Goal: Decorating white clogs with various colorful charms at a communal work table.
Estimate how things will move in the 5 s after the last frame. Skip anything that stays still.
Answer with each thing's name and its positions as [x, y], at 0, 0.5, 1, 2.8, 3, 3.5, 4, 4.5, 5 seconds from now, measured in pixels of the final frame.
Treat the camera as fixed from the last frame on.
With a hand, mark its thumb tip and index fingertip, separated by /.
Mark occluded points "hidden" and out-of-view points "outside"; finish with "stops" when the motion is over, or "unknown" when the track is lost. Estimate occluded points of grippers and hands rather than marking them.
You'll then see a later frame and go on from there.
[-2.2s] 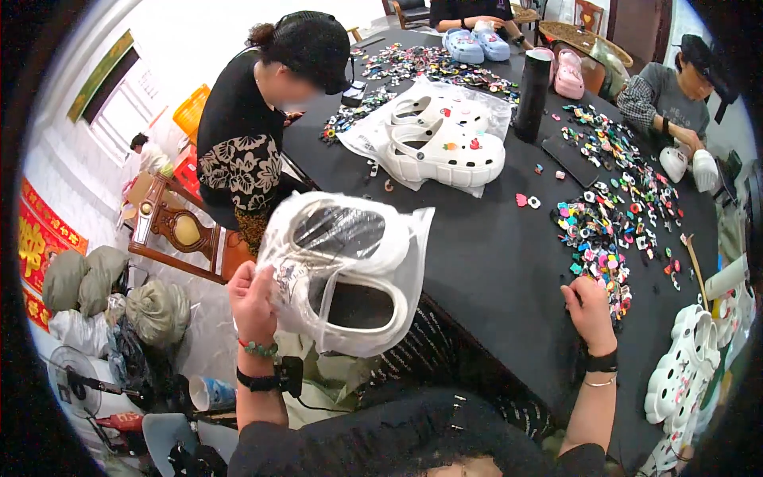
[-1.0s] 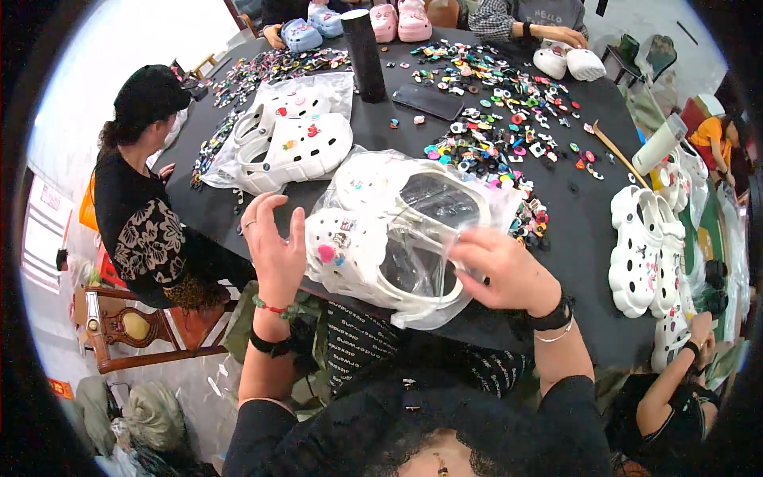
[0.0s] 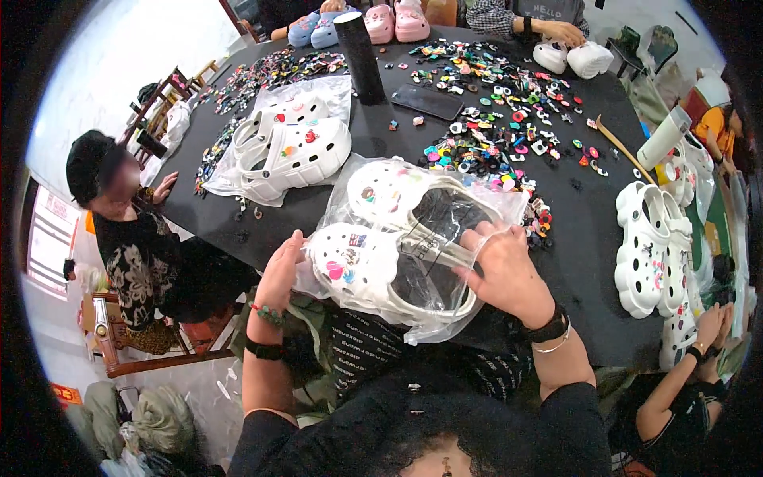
clear plastic shoe bag: [411, 244] [407, 244] [339, 216] [420, 327] [537, 242] [722, 189] [691, 184] stops
white clog with pink heart and flag charms: [387, 274] [394, 285] [389, 275] hidden [384, 279] [421, 275] [417, 272] [412, 272] [412, 268]
white clog with green circle charm: [423, 205] [418, 200] [415, 187] [456, 189] [456, 189] [456, 189] [456, 189] [452, 189] [449, 195]
left hand: [293, 231]/[311, 244] [315, 207]/[332, 223] [223, 198]/[232, 201] [381, 334]/[384, 282] [387, 322]/[385, 287] [433, 313]/[452, 269] [413, 322]/[397, 274] [372, 316]/[304, 269] [360, 275]/[316, 238]
right hand: [461, 268]/[467, 247] [467, 259]/[466, 251] [478, 247]/[480, 247] [450, 310]/[439, 283] [557, 250]/[573, 220] [729, 222]/[735, 217] [679, 198]/[687, 185] [509, 203]/[520, 175] [513, 215]/[507, 190]

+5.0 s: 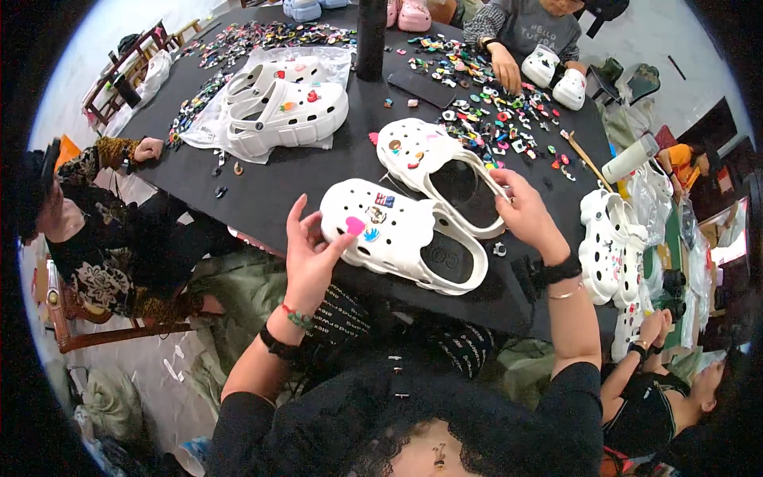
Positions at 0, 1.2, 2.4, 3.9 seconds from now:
white clog with pink heart and flag charms: [401, 236] [345, 197] [348, 181] [369, 184]
white clog with green circle charm: [441, 173] [408, 228] [396, 238] [399, 248]
left hand: [351, 238]/[305, 198] [343, 151]/[352, 123] [361, 226]/[368, 193] [320, 222]/[315, 204]
right hand: [497, 198]/[493, 176] [402, 330]/[431, 261] [398, 360]/[392, 282] [503, 235]/[508, 228]

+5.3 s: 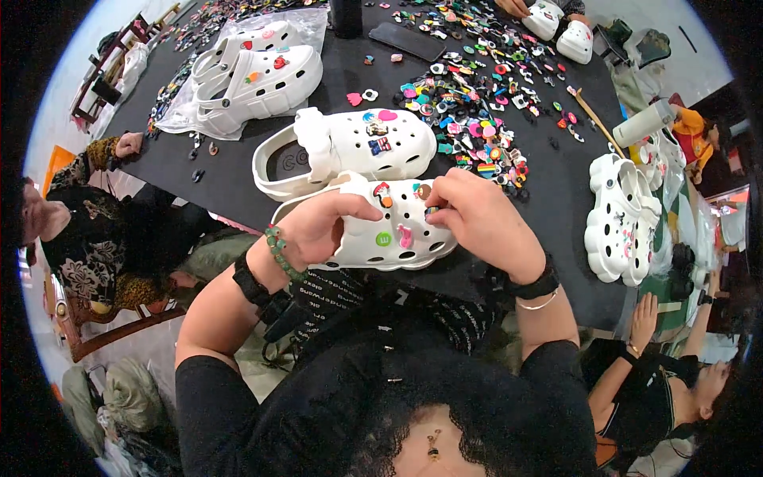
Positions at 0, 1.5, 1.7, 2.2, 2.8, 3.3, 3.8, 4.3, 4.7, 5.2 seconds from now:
white clog with green circle charm: [372, 224] [366, 233] [369, 229] [365, 247] [364, 244] [364, 236] [365, 245] [364, 230] [367, 245] [388, 234]
purple and pink cartoon charm: [430, 211] [422, 223] [422, 219] hidden hidden hidden hidden [405, 217] [416, 242] [440, 226]
left hand: [373, 217]/[395, 186] [382, 264]/[406, 218] [383, 265]/[402, 225] [397, 281]/[407, 241] [391, 281]/[407, 239] [376, 266]/[399, 222] [373, 277]/[398, 227] [373, 239]/[389, 211] [361, 223]/[382, 219] [385, 206]/[399, 205]
right hand: [432, 215]/[438, 206] [427, 229]/[428, 139] [424, 226]/[428, 129] [422, 255]/[421, 175] [417, 249]/[407, 187] [407, 233]/[404, 179] [415, 241]/[402, 177] [404, 221]/[397, 175] [468, 201]/[464, 188] [508, 218]/[518, 208]

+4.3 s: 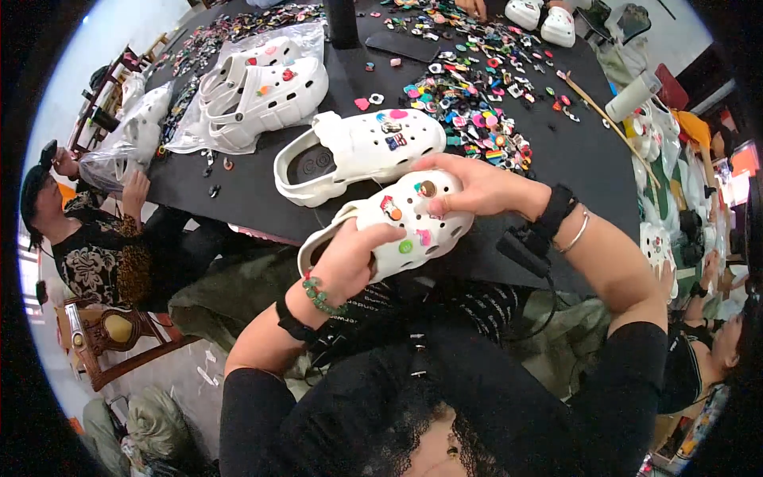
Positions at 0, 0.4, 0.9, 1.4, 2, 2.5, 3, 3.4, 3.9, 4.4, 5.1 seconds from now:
white clog with pink heart and flag charms: [360, 153] [360, 153] [360, 153] [360, 153] [360, 153] [373, 154] [372, 159] stops
white clog with green circle charm: [391, 227] [396, 241] [414, 228] [414, 231] [409, 235] stops
purple and pink cartoon charm: [429, 210] [445, 229] [467, 212] [472, 210] [468, 216] stops
small yellow charm: hidden hidden hidden [509, 202] [462, 137] [431, 134] [434, 146] [436, 155] [431, 162] [423, 172] [443, 157]
left hand: [401, 233]/[412, 207] [389, 220]/[407, 216] [409, 202]/[421, 201] [382, 231]/[386, 231] [306, 124]/[331, 132] [377, 148]/[395, 134] [380, 177]/[402, 139] [382, 186]/[399, 146] [387, 193]/[404, 154] [378, 197]/[408, 153] [376, 181]/[405, 145]
right hand: [427, 214]/[415, 174] [483, 191]/[477, 179] [521, 204]/[529, 194] [506, 214]/[515, 198] [463, 143]/[465, 132] [431, 142]/[432, 135] [438, 159]/[438, 144] [440, 155]/[430, 105] [438, 166]/[410, 113] [431, 182]/[407, 119] [447, 164]/[455, 153]

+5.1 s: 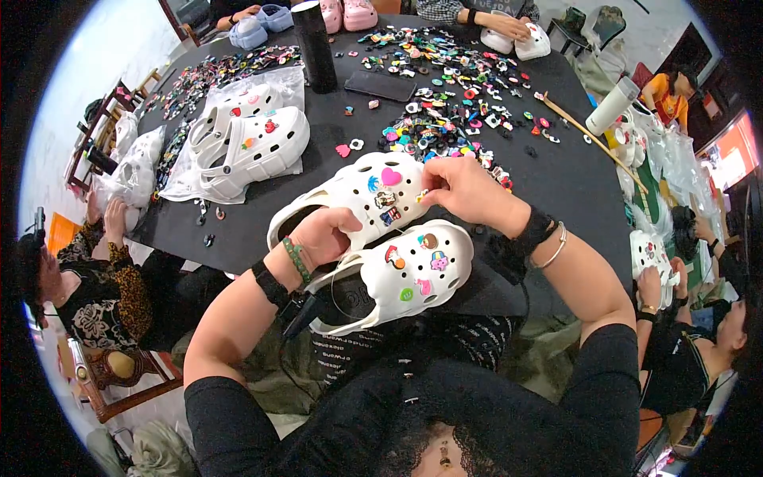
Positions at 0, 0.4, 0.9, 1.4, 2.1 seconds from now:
small yellow charm: [421, 196] [417, 200] [417, 208] [410, 190] [396, 193]
left hand: [356, 227]/[383, 187] [357, 234]/[390, 187] [361, 247]/[396, 199] [362, 197]/[376, 183] [368, 215]/[379, 189]
right hand: [425, 202]/[431, 190] [423, 201]/[421, 176] [424, 211]/[396, 146] [417, 190]/[409, 151] [406, 194]/[401, 167]

